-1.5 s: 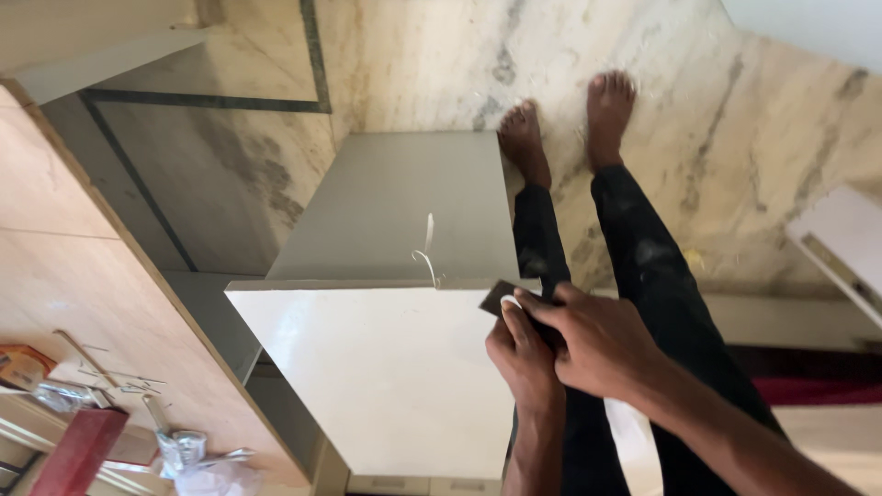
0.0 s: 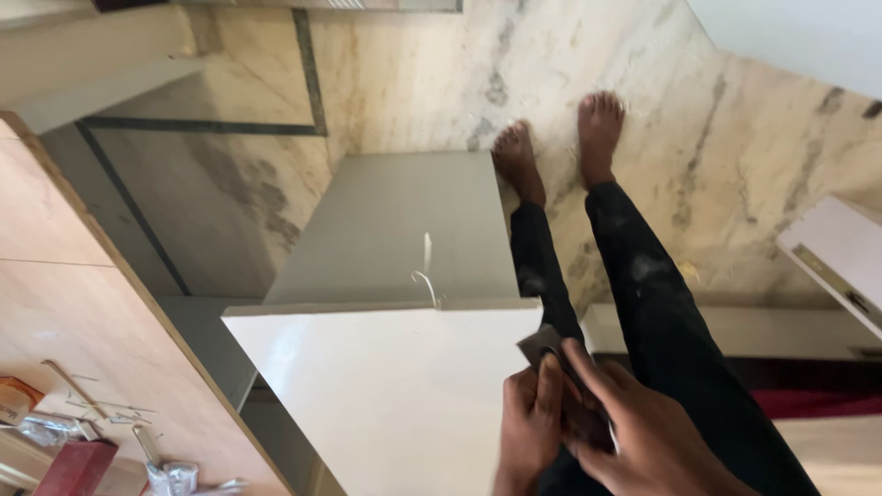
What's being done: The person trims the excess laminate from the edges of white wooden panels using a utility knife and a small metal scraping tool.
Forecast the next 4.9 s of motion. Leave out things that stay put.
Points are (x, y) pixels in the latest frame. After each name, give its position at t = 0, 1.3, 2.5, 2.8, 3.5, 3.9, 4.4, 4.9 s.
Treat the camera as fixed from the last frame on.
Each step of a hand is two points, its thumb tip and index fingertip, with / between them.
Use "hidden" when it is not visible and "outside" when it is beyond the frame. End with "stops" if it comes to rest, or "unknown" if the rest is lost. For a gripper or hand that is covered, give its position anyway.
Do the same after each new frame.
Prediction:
flat slotted metal scraper blade: (562, 375) (558, 353) (544, 353) (546, 352) (550, 350) (547, 341) (544, 342) (536, 330)
left hand: (540, 352)/(563, 388) (557, 398)/(550, 322) (558, 395)/(538, 319) (565, 383)/(541, 318) (569, 384)/(541, 313) (564, 369)/(539, 316) (559, 377)/(535, 316) (548, 357)/(529, 308)
right hand: (571, 434)/(574, 339) (554, 343)/(548, 366) (543, 343)/(532, 361) (543, 338)/(536, 360) (546, 339)/(538, 353) (541, 328)/(537, 346) (541, 330)/(536, 353) (532, 318)/(531, 339)

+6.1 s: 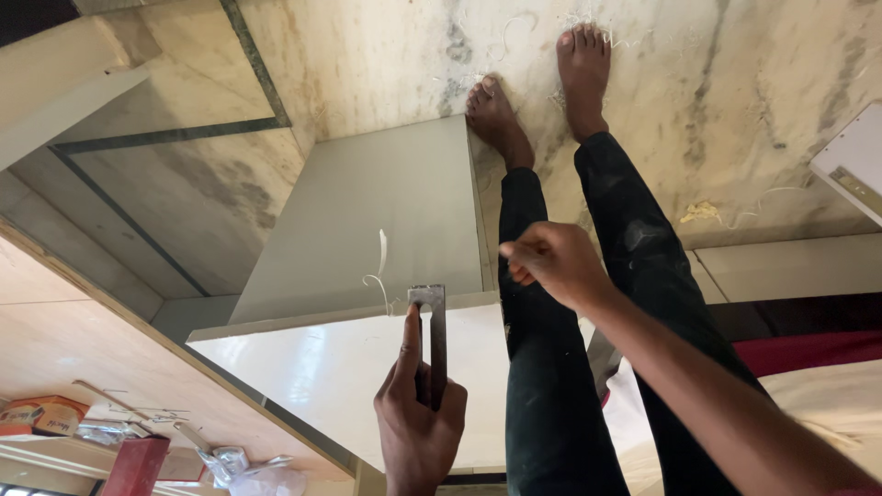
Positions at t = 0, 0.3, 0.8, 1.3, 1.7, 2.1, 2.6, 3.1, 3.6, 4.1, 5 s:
flat slotted metal scraper blade: (429, 342) (422, 339) (440, 345) (490, 354) (493, 348) (495, 347) (489, 338) (492, 339) (488, 333) (491, 323) (424, 337)
left hand: (442, 390)/(403, 308) (437, 387)/(397, 304) (441, 393)/(421, 304) (505, 393)/(478, 318) (505, 387)/(483, 322) (507, 383)/(484, 315) (507, 373)/(481, 308) (505, 367)/(482, 305) (502, 362)/(481, 306) (507, 355)/(477, 298) (444, 386)/(402, 306)
right hand: (506, 249)/(515, 259) (513, 306)/(488, 302) (532, 283)/(514, 272) (507, 336)/(492, 367) (505, 332)/(489, 363) (504, 330)/(489, 359) (497, 319)/(484, 351) (496, 321)/(483, 351) (495, 313)/(481, 349) (499, 308)/(488, 341) (497, 323)/(495, 301)

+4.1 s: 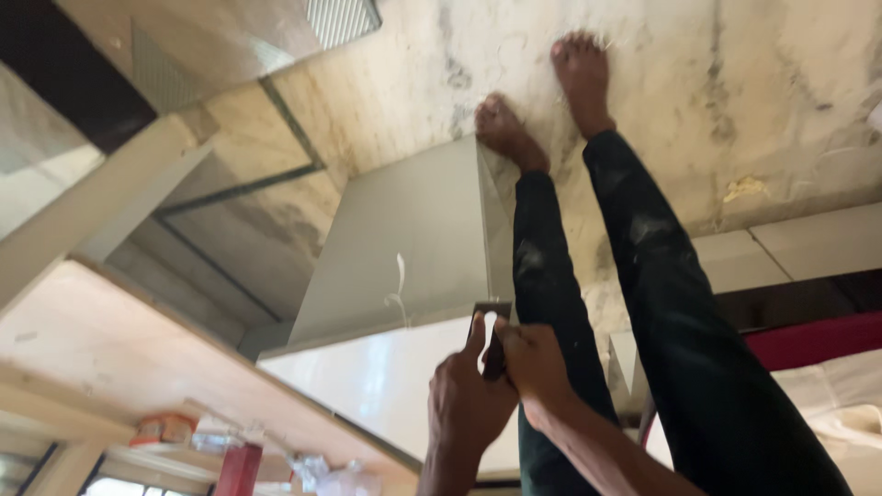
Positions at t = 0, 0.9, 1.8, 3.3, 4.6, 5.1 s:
flat slotted metal scraper blade: (491, 338) (422, 356) (430, 360) (492, 357) (486, 371) (488, 349)
left hand: (504, 368)/(475, 315) (444, 400)/(401, 329) (449, 405)/(408, 330) (511, 379)/(476, 331) (500, 395)/(473, 336) (505, 381)/(474, 327)
right hand: (500, 322)/(490, 356) (502, 337)/(501, 316) (495, 259)/(520, 284) (505, 346)/(497, 381) (498, 372)/(502, 403) (519, 351)/(511, 380)

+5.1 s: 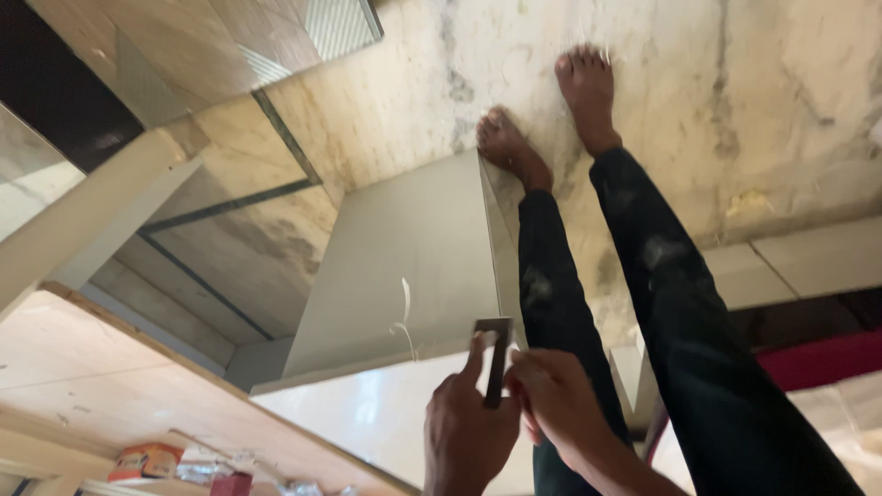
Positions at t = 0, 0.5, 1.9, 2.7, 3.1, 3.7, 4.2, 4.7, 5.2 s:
flat slotted metal scraper blade: (489, 361) (416, 352) (441, 385) (550, 353) (528, 365) (509, 342) (508, 335) (504, 332) (539, 347)
left hand: (508, 396)/(475, 338) (437, 398)/(395, 329) (471, 411)/(417, 375) (614, 400)/(578, 373) (518, 385)/(548, 370) (496, 345)/(551, 352) (493, 337)/(547, 349) (487, 332)/(540, 338) (528, 346)/(575, 369)
right hand: (521, 363)/(513, 394) (502, 316)/(511, 325) (519, 321)/(505, 310) (535, 389)/(538, 332) (549, 398)/(505, 307) (536, 365)/(472, 310) (536, 356)/(481, 307) (543, 354)/(481, 302) (562, 380)/(508, 305)

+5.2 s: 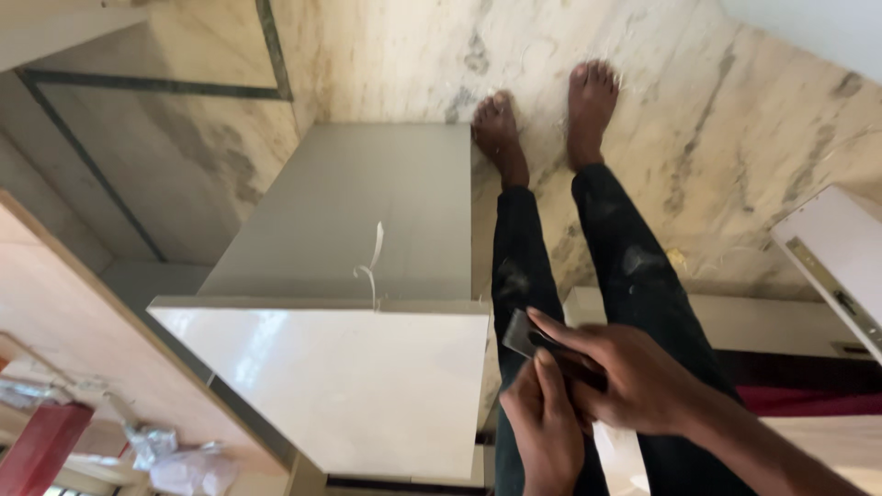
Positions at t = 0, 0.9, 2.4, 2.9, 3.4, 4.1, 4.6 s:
flat slotted metal scraper blade: (551, 353) (593, 315) (347, 350) (341, 324) (336, 295) (326, 298) (333, 287)
blue and red hand plane: hidden hidden hidden (542, 246) (528, 237) (530, 252) (483, 226)
left hand: (543, 350)/(580, 380) (458, 331)/(486, 304) (346, 349)/(319, 347) (342, 327)/(311, 327) (345, 300)/(310, 300) (332, 299)/(296, 299) (343, 294)/(310, 293)
right hand: (568, 388)/(527, 306) (596, 352)/(569, 265) unknown

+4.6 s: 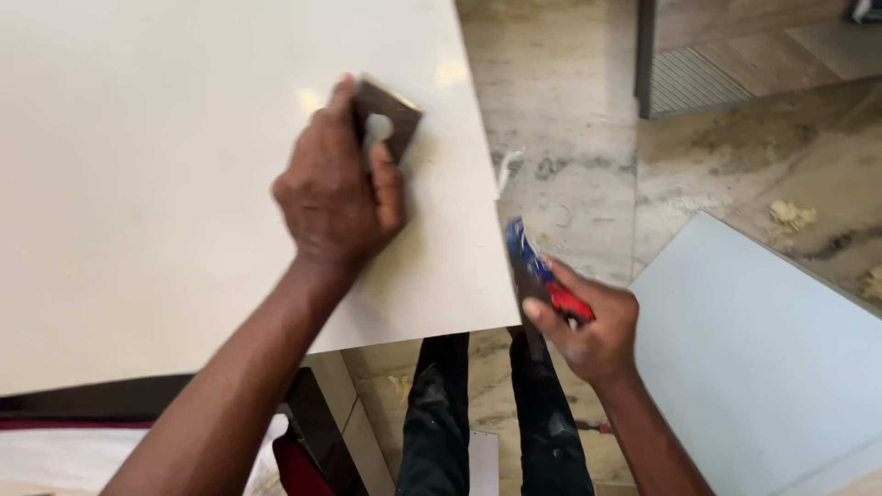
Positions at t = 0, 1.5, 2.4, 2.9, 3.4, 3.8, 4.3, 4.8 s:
flat slotted metal scraper blade: (379, 130) (343, 148) (320, 153) (324, 152) (317, 153) (322, 165) (320, 158) (332, 185)
blue and red hand plane: (543, 280) (531, 306) (575, 303) (539, 333) (500, 269) (508, 267) hidden hidden
left hand: (371, 150)/(342, 88) (340, 155)/(299, 94) (324, 168)/(281, 106) (328, 161)/(277, 102) (325, 173)/(273, 114) (326, 173)/(272, 108) (327, 181)/(278, 112) (338, 191)/(290, 130)
right hand: (534, 310)/(552, 265) (523, 332)/(538, 276) (566, 322)/(576, 281) (528, 352)/(541, 289) (502, 313)/(519, 246) (515, 310)/(535, 253) (629, 301)/(650, 258) (646, 244)/(676, 203)

